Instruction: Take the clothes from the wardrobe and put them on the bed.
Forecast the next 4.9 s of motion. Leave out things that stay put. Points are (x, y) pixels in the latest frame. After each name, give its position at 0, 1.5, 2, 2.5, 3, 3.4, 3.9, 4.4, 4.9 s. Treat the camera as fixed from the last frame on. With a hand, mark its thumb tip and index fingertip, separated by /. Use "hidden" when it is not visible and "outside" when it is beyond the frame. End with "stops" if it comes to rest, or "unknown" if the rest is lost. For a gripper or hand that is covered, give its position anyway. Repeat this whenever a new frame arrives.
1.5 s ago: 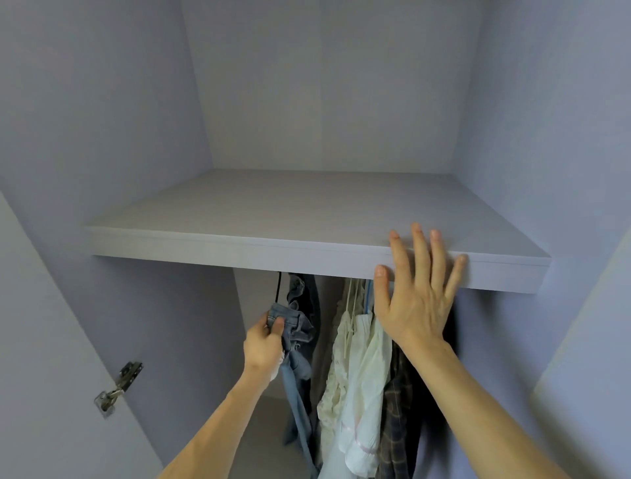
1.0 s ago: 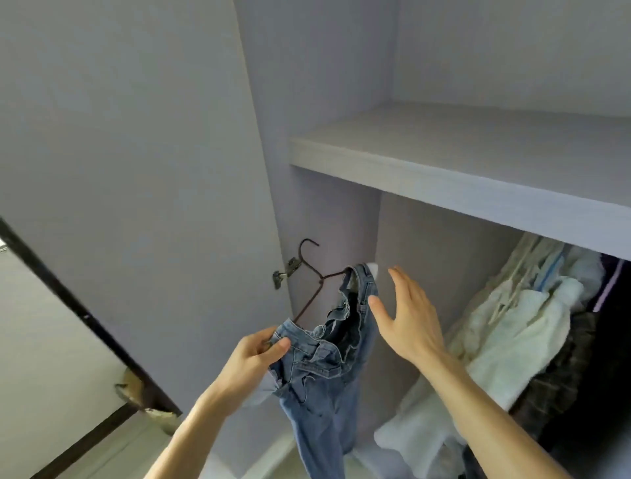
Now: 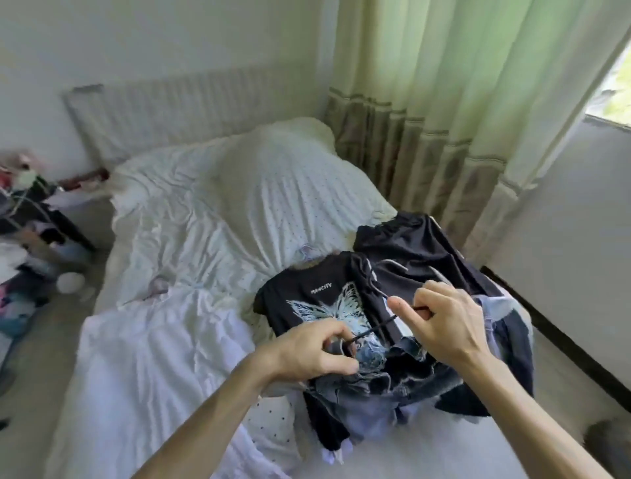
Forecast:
blue jeans on dark hanger: (394, 390) (94, 333) (140, 351) (141, 338) (129, 333) (142, 325) (292, 342) (477, 381) (602, 358)
left hand: (361, 368)/(353, 355) (19, 233)/(23, 232) (113, 263)/(117, 264) (112, 253)/(118, 254) (106, 247)/(110, 250) (108, 230)/(110, 241) (278, 228)/(277, 242) (581, 261)/(572, 278) outside
right hand: (392, 294)/(431, 321) (127, 229)/(152, 244) (179, 276)/(195, 264) (141, 263)/(159, 266) (117, 255)/(117, 251) (181, 239)/(200, 221) (368, 255)/(378, 261) outside outside

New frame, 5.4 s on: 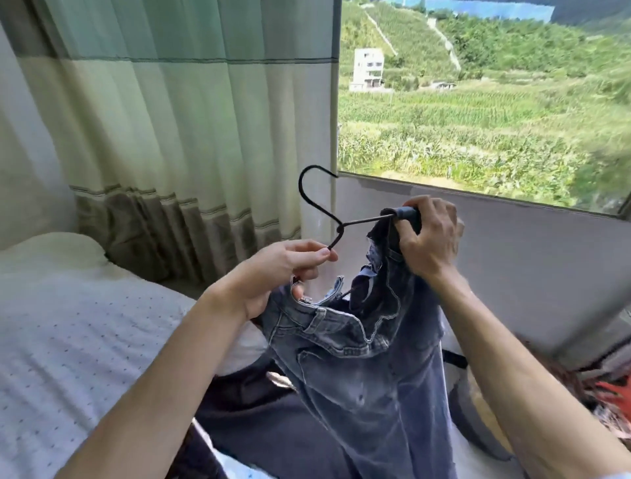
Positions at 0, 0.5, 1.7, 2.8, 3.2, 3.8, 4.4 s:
blue jeans on dark hanger: (365, 385) (277, 353) (268, 383) (277, 379) stops
left hand: (329, 254)/(339, 263) (207, 273)/(214, 278) (193, 339)/(182, 337) (302, 362)/(306, 358) (451, 436)/(457, 429) unknown
right hand: (401, 218)/(405, 208) (262, 243)/(266, 236) (269, 371)/(273, 353) (350, 361)/(350, 351) outside/(544, 477) unknown

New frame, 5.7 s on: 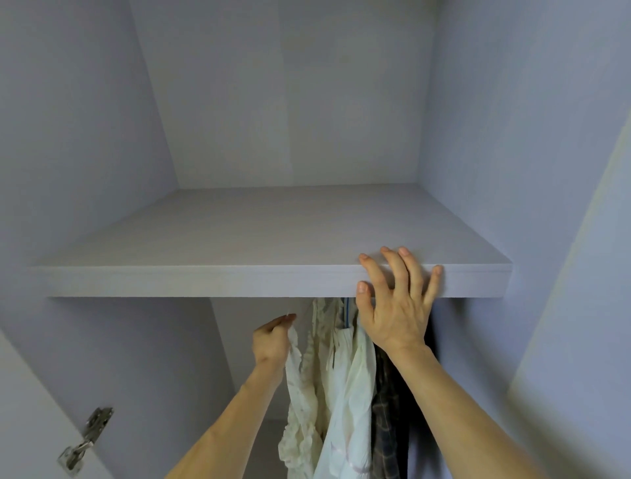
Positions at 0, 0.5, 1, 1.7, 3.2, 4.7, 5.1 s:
white ruffled dress on wire hanger: (300, 415) (277, 477) outside hidden hidden hidden hidden
left hand: (295, 318)/(294, 313) (228, 399)/(240, 388) outside unknown
right hand: (367, 277)/(369, 251) (334, 367)/(345, 325) (135, 474)/(147, 444) unknown

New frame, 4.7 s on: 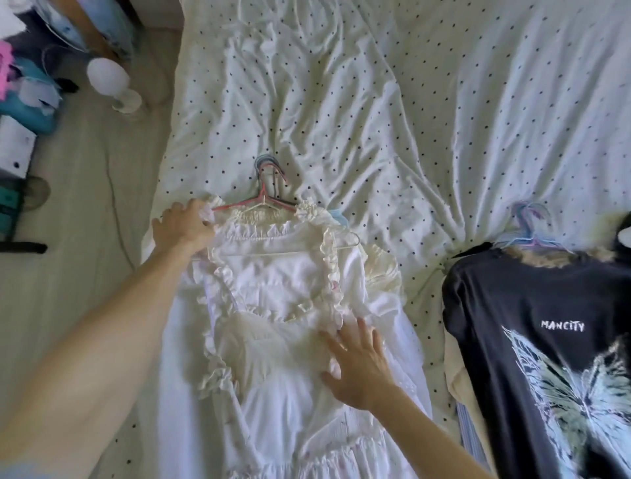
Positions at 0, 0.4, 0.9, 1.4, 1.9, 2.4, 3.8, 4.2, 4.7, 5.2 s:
white ruffled dress on wire hanger: (291, 375) (390, 428) stops
left hand: (203, 222)/(200, 209) (324, 339)/(322, 312) outside unknown
right hand: (320, 367)/(322, 323) (482, 466)/(465, 425) outside unknown

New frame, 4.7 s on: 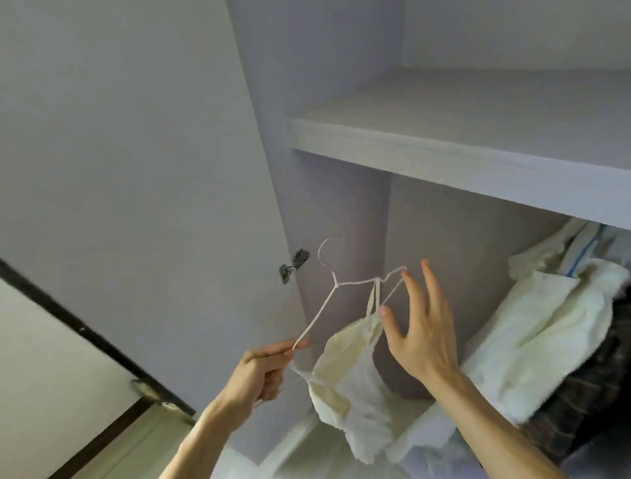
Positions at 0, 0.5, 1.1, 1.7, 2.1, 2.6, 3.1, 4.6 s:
cream spaghetti-strap dress on wire hanger: (357, 400) outside hidden hidden hidden hidden hidden hidden
left hand: (288, 355)/(306, 345) outside unknown
right hand: (385, 306)/(403, 271) (143, 430)/(160, 417) unknown

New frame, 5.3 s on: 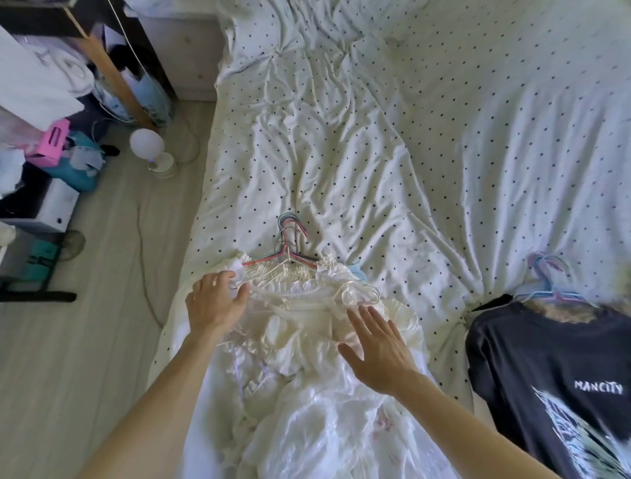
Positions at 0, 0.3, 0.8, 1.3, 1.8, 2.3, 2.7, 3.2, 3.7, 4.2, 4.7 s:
left hand: (244, 285)/(234, 278) (295, 340)/(287, 317) outside unknown
right hand: (339, 341)/(350, 304) (436, 431)/(423, 373) unknown

